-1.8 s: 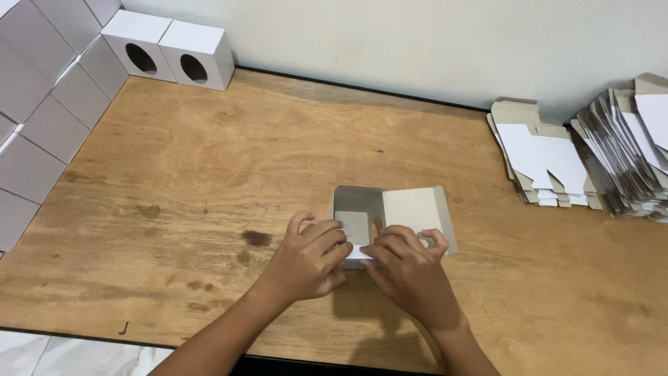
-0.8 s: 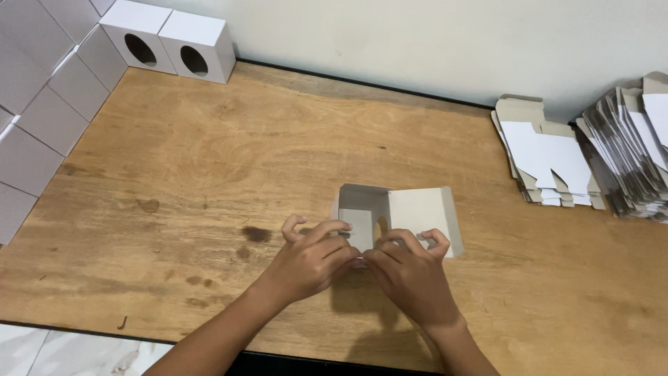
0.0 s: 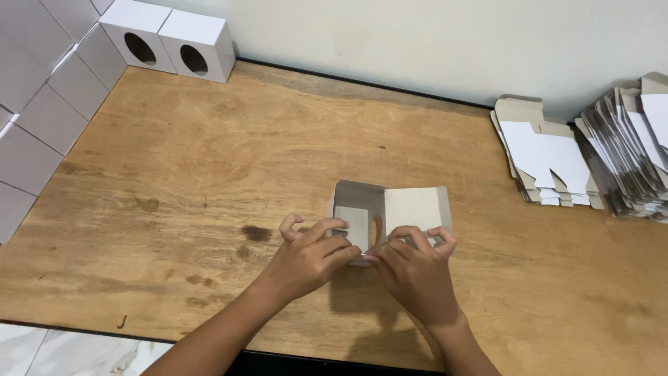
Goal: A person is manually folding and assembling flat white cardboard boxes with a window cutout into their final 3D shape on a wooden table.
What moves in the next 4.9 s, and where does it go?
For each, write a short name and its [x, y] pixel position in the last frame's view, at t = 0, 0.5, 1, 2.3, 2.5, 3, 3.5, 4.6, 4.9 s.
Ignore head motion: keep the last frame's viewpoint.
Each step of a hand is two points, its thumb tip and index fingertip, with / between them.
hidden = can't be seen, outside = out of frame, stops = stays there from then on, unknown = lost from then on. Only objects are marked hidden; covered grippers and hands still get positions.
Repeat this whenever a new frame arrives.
white cardboard box with oval window: [360, 223] [359, 224] [355, 226] [351, 240] [354, 240] [358, 239] [362, 243] [358, 247] [357, 248]
left hand: [340, 241]/[351, 256] [341, 241]/[345, 258] [358, 252]/[334, 260] [332, 239]/[336, 204] [334, 243]/[333, 200] [345, 244]/[340, 196] [353, 266]/[347, 217] [350, 255]/[356, 256] [353, 253]/[356, 257]
right hand: [365, 248]/[374, 259] [371, 250]/[376, 261] [366, 253]/[375, 264] [387, 245]/[364, 224] [379, 245]/[372, 219] [374, 243]/[392, 201] [388, 257]/[386, 211] [369, 253]/[368, 253] [368, 253]/[366, 256]

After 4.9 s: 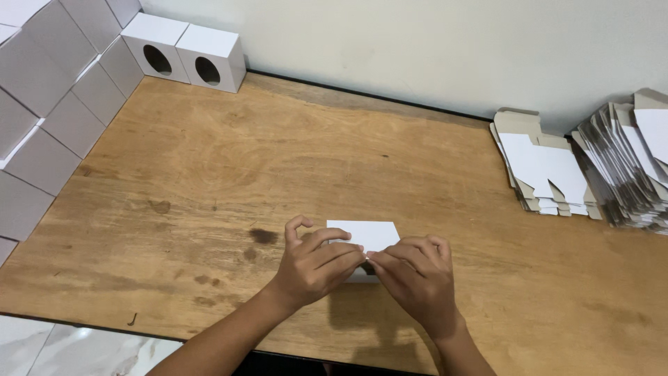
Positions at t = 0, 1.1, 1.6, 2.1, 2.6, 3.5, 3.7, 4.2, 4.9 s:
left hand: [359, 253]/[362, 257] [352, 239]/[356, 246] [347, 236]/[355, 235] [350, 247]/[344, 250] [350, 244]/[351, 242] [357, 253]/[358, 234] [351, 241]/[357, 234] [354, 245]/[362, 241] [364, 251]/[358, 241]
right hand: [373, 254]/[371, 257] [381, 251]/[392, 252] [388, 246]/[400, 236] [378, 257]/[387, 263] [381, 254]/[384, 255] [388, 249]/[388, 236] [384, 246]/[387, 238] stops

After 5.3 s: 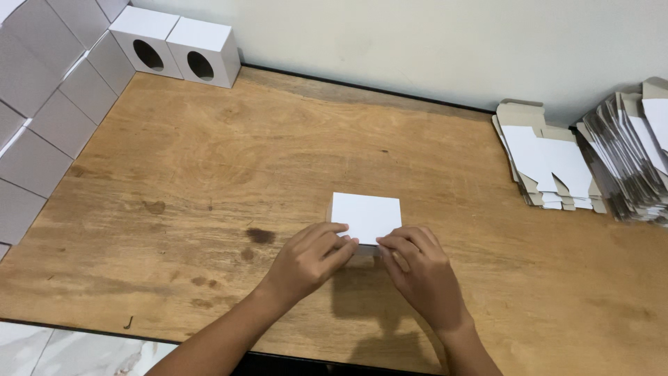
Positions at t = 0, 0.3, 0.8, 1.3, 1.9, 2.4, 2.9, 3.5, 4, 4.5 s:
white cardboard box with oval window: [366, 226] [366, 224] [366, 225] [366, 224] [364, 222] [366, 219] [369, 220] [363, 229] [359, 230] [359, 244]
left hand: [351, 244]/[354, 243] [347, 239]/[351, 240] [349, 239]/[349, 244] [351, 241]/[349, 244] [347, 239]/[344, 248] [337, 229]/[342, 240] [344, 230]/[345, 219] [329, 231]/[345, 215] [357, 255]/[347, 217] [341, 231]/[332, 213]
right hand: [380, 250]/[381, 240] [383, 248]/[379, 239] [385, 248]/[379, 241] [385, 250]/[377, 241] [383, 253]/[375, 242] [388, 247]/[394, 253] [364, 260]/[401, 223] [392, 250]/[407, 206] [389, 267]/[408, 208] [382, 249]/[394, 214]

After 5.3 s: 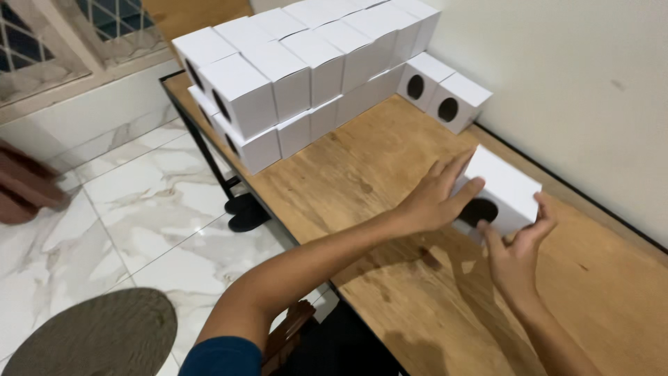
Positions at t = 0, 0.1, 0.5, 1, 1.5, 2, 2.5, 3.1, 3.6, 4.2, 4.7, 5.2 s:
white cardboard box with oval window: [495, 196] [487, 159] [404, 94] [368, 79] [355, 75] [357, 74] [361, 73] [381, 92] stops
white cardboard box blank: outside outside outside outside outside outside outside outside outside [542, 172] [548, 166] [617, 190]
left hand: [480, 179]/[473, 147] [474, 140]/[463, 116] [388, 68]/[379, 71] [351, 67]/[338, 78] [356, 77]/[333, 85] [362, 75]/[333, 80] [354, 93]/[335, 84] [414, 128]/[414, 132] [473, 199]/[472, 173] [525, 209]/[509, 176] [528, 182]/[519, 186] [539, 173]/[546, 175]
right hand: [486, 225]/[534, 199] [481, 182]/[529, 159] [394, 115]/[433, 90] [356, 102]/[392, 73] [360, 108]/[380, 74] [362, 109]/[379, 86] [364, 108]/[377, 95] [418, 140]/[410, 138] [478, 186]/[486, 173] [543, 199]/[567, 197] [581, 194]/[581, 204] [619, 220]/[637, 198]

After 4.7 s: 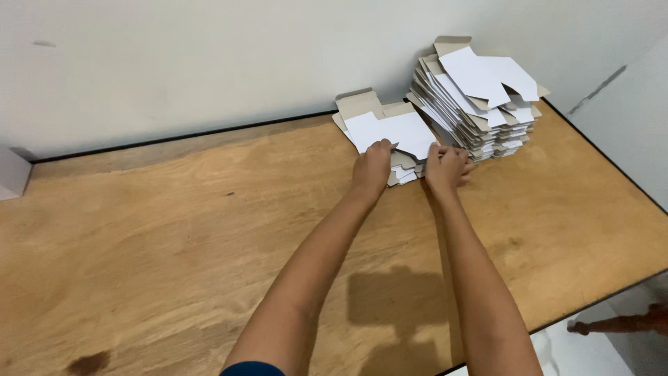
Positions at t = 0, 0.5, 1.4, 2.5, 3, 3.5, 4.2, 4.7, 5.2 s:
white cardboard box blank: [388, 133] [423, 146] [498, 273] [474, 234] [477, 244] [474, 244] [474, 249] [480, 252] [483, 250]
left hand: [390, 149]/[386, 155] [380, 140]/[387, 140] [395, 262]/[406, 229] [389, 260]/[395, 263] [387, 265]/[419, 257] [389, 255]/[416, 252] [395, 268]/[392, 258] [400, 269]/[402, 260] [397, 265]/[407, 264]
right hand: [432, 147]/[437, 155] [447, 159]/[451, 139] [463, 269]/[453, 251] [417, 295]/[446, 261] [420, 296]/[454, 261] [420, 296]/[449, 263] [421, 292]/[459, 261] [441, 278]/[451, 274] [447, 280]/[453, 291]

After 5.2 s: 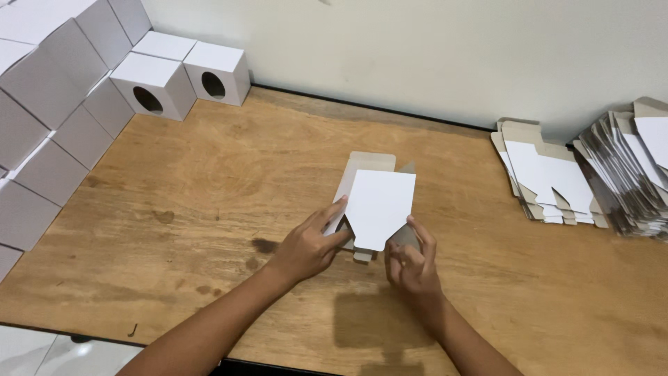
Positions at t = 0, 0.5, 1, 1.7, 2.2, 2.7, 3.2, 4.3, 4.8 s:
white cardboard box blank: [378, 206] [369, 206] [371, 205] [362, 208] [355, 211] [362, 210] [370, 219] [363, 215] [361, 211]
left hand: [341, 236]/[351, 233] [334, 230]/[350, 216] [351, 245]/[339, 245] [335, 231]/[351, 222] [342, 225]/[348, 229] [322, 232]/[340, 212] [350, 239]/[359, 238] [364, 253]/[352, 224] [341, 227]/[344, 235]
right hand: [392, 243]/[397, 253] [387, 245]/[396, 229] [389, 258]/[382, 232] [375, 256]/[372, 242] [378, 245]/[379, 233] [386, 246]/[383, 233] [398, 245]/[394, 232] [375, 250]/[375, 250] [371, 251]/[379, 264]

